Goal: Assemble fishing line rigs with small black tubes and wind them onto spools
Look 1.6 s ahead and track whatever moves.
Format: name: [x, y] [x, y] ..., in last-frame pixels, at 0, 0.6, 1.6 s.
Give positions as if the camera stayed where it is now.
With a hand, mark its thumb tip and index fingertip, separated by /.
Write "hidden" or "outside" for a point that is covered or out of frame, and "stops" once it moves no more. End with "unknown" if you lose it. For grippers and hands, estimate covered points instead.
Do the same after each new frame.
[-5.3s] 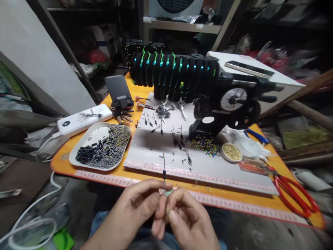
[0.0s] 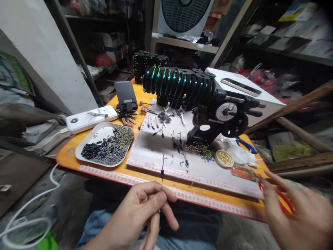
left hand: [168, 191]/[176, 204] [164, 192]/[171, 217] [160, 202]/[166, 241]
right hand: [258, 185]/[257, 174] [161, 159]/[153, 165] [163, 158]/[156, 163]

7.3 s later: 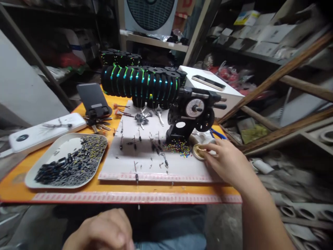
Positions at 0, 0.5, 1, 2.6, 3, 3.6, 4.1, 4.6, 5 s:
fishing line rig with black tube: hidden hidden [137, 178] [136, 180] [133, 181] [134, 178] [137, 189] [139, 194] [142, 198]
small brass swivel: hidden hidden [173, 212] hidden [143, 245] hidden hidden hidden hidden
right hand: [203, 151]/[199, 151] [206, 150]/[201, 149] [173, 208]/[177, 200] unknown

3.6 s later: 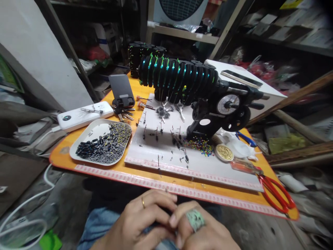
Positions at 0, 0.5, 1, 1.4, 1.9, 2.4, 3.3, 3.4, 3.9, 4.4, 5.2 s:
fishing line rig with black tube: [159, 165] [162, 176] [165, 180] [166, 184] [163, 176] [169, 174] [148, 170] [148, 170] [154, 169] [156, 170] [159, 171]
left hand: [171, 225]/[176, 233] [167, 214]/[171, 217] [167, 218]/[169, 206] [171, 236]/[188, 243] [153, 201]/[157, 194] [179, 202]/[190, 177] [154, 191]/[159, 197] [154, 189]/[158, 195] [166, 189]/[171, 193] [168, 193]/[170, 197] [167, 188]/[163, 195]

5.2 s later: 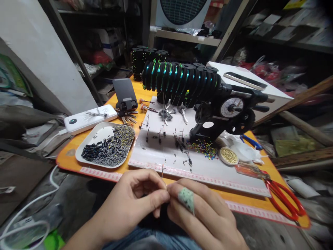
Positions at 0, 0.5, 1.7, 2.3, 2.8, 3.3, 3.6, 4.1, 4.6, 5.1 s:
fishing line rig with black tube: [162, 174] [160, 172] [157, 173] [159, 174] [158, 170] [164, 177] [163, 170] [175, 159] [173, 160] [173, 161]
left hand: [171, 193]/[167, 199] [167, 194]/[172, 196] [162, 192]/[161, 197] [163, 193]/[166, 197] [166, 196]/[167, 201] [168, 193]/[167, 197] [169, 189]/[171, 192] [162, 176]/[176, 170] [167, 169]/[170, 171] [168, 169]/[172, 171]
right hand: [175, 206]/[168, 207] [178, 193]/[171, 198] [178, 191]/[176, 195] [178, 192]/[175, 198] [171, 193]/[167, 200] [177, 200]/[170, 192] [181, 194]/[176, 194] [183, 173]/[181, 176] [187, 176]/[185, 173] [188, 177]/[187, 174]

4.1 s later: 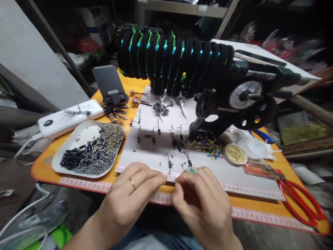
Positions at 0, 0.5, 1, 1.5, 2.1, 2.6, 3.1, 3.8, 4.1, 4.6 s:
fishing line rig with black tube: [170, 165] [169, 163] [169, 165] [171, 165] [173, 167] [172, 166] [172, 190] [178, 199] [166, 203] [173, 189]
left hand: [155, 186]/[170, 180] [161, 174]/[166, 178] [162, 174]/[167, 177] stops
right hand: [180, 182]/[178, 186] [185, 182]/[183, 180] [187, 182]/[186, 180] [197, 182]/[194, 182] [195, 185]/[194, 182] [196, 181]/[194, 181] [192, 211]/[193, 218] [193, 246]/outside [194, 247]/[193, 248] outside

